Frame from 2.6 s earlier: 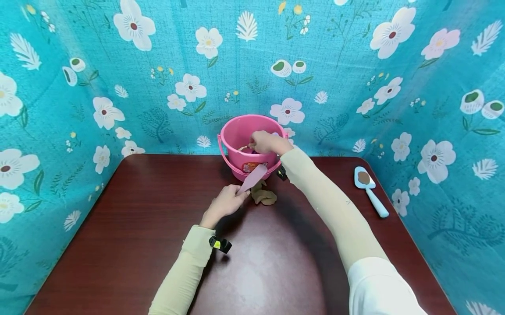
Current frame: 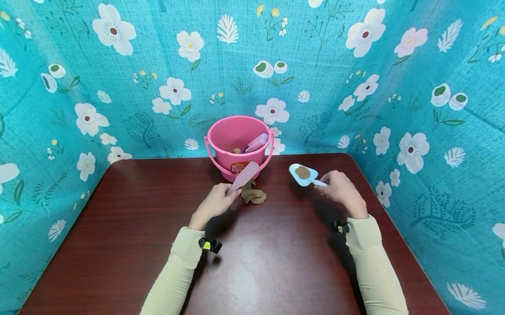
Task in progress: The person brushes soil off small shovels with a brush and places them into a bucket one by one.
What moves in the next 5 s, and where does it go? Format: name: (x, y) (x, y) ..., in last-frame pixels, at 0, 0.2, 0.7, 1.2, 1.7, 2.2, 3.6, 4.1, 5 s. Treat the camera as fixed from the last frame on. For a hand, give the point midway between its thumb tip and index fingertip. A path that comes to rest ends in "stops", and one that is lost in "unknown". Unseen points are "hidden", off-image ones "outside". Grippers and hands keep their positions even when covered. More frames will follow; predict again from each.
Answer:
pink brush: (244, 178) (245, 175) (260, 186) (252, 186) (247, 182) (236, 177) (251, 181) (258, 184) (261, 184)
light blue small shovel: (309, 178) (288, 180) (256, 183) (266, 189) (270, 187) (270, 185) (274, 185) (271, 188) (269, 184)
left hand: (242, 196) (244, 193) (256, 206) (247, 203) (241, 198) (232, 194) (247, 200) (250, 202) (256, 204)
right hand: (322, 189) (303, 191) (276, 197) (281, 199) (284, 198) (286, 196) (289, 195) (287, 196) (284, 193)

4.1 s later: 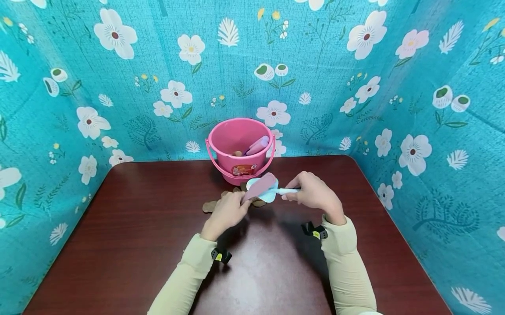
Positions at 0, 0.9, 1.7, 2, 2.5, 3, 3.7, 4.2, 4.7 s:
pink brush: (260, 186) (262, 186) (254, 181) (254, 181) (241, 173) (260, 183) (254, 181) (256, 184) (228, 168)
light blue small shovel: (272, 191) (271, 187) (273, 185) (271, 186) (268, 188) (270, 186) (271, 182) (272, 185) (272, 178)
left hand: (251, 204) (257, 207) (251, 201) (252, 201) (241, 193) (254, 203) (248, 199) (248, 200) (228, 188)

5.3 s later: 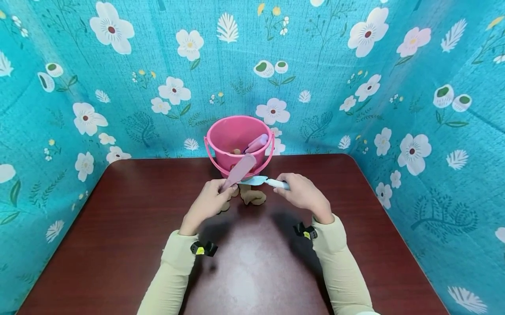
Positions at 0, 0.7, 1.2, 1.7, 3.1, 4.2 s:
pink brush: (238, 171) (236, 177) (248, 176) (242, 175) (190, 173) (192, 193)
light blue small shovel: (263, 181) (264, 183) (264, 181) (267, 178) (252, 134) (231, 150)
left hand: (237, 192) (232, 195) (246, 196) (242, 196) (192, 189) (191, 209)
right hand: (280, 190) (283, 189) (281, 187) (286, 185) (266, 143) (239, 148)

